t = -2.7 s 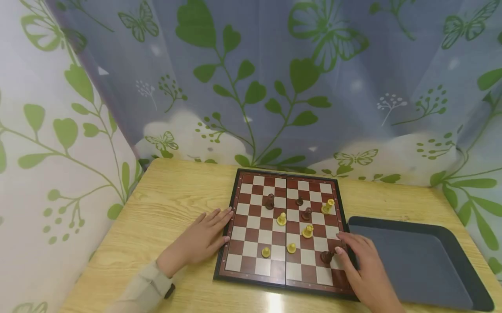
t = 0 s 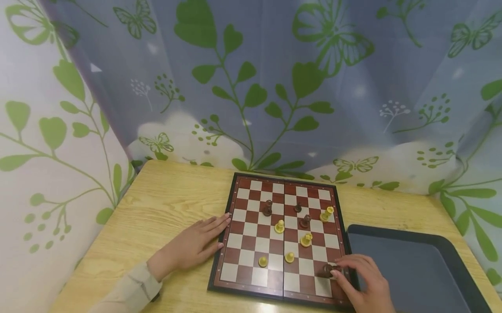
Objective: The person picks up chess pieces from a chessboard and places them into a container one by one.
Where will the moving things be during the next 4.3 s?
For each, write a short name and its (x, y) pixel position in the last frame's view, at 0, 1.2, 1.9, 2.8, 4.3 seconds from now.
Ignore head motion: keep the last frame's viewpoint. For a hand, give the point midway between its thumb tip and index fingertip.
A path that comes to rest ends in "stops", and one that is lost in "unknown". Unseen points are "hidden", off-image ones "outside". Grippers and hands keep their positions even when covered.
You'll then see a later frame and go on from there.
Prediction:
tall dark brown chess piece: (328, 269) (384, 270) (407, 274) (423, 281) hidden
right hand: (331, 262) (379, 255) (404, 258) (418, 263) (415, 269)

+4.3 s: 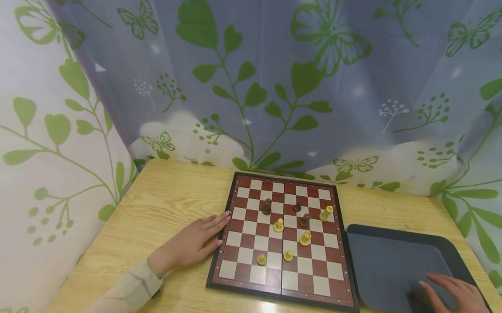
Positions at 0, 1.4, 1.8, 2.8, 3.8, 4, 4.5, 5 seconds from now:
yellow chess queen: (325, 213) (325, 213) (325, 213) (325, 213) (324, 212) (325, 213) (344, 220) (362, 245)
right hand: (415, 270) (390, 260) (373, 251) (328, 212) (321, 208) (322, 209) (341, 215) (358, 240)

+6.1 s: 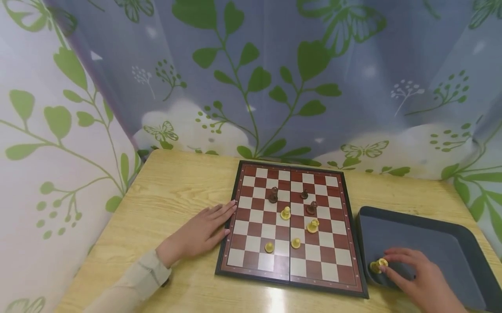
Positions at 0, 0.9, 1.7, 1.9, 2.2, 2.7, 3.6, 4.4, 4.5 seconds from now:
yellow chess queen: (378, 266) (377, 272) (398, 270) (396, 268) (385, 264) stops
right hand: (374, 261) (375, 267) (393, 258) (394, 256) (392, 254) (352, 240) (312, 222) (314, 223) (316, 223)

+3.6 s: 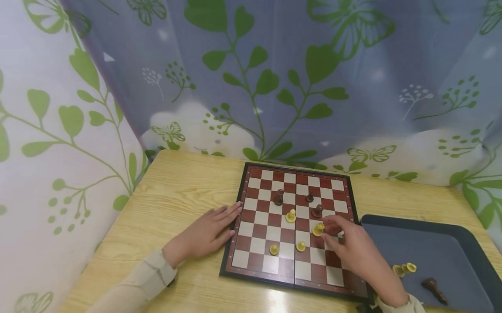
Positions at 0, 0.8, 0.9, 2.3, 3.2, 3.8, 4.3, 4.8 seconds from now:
yellow chess king: (318, 230) (322, 230) (324, 227) (418, 261) (422, 272) stops
right hand: (317, 225) (319, 226) (322, 226) (416, 250) (410, 250) (387, 242) (373, 238) (346, 239)

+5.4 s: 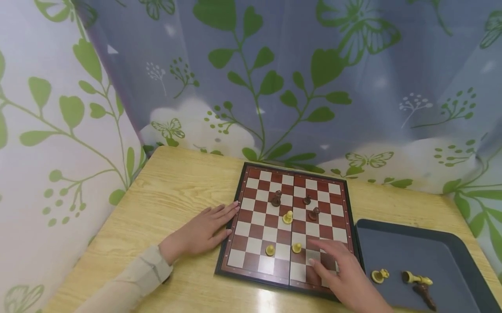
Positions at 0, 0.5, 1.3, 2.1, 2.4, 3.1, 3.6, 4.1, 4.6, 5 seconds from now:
yellow chess pawn: (296, 248) (296, 248) (300, 253) (345, 261) (350, 264) (358, 270) (369, 276) (387, 273) (403, 277) (414, 277)
right hand: (304, 245) (291, 245) (297, 250) (343, 255) (348, 258) (353, 262) (363, 267) (382, 265) (399, 268) (413, 267)

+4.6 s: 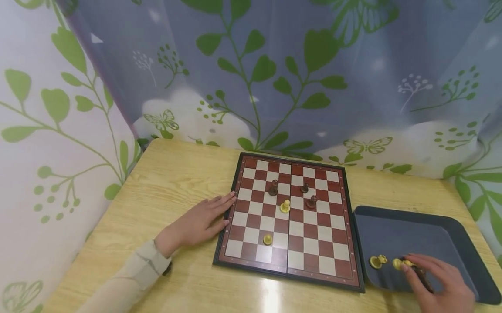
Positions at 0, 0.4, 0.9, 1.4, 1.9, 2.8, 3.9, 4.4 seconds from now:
yellow chess pawn: (401, 263) (412, 264) (417, 262) (424, 260) (425, 258) (406, 254) hidden hidden
right hand: (397, 255) (411, 254) (416, 253) (420, 251) (422, 249) (408, 244) (372, 232) (334, 216)

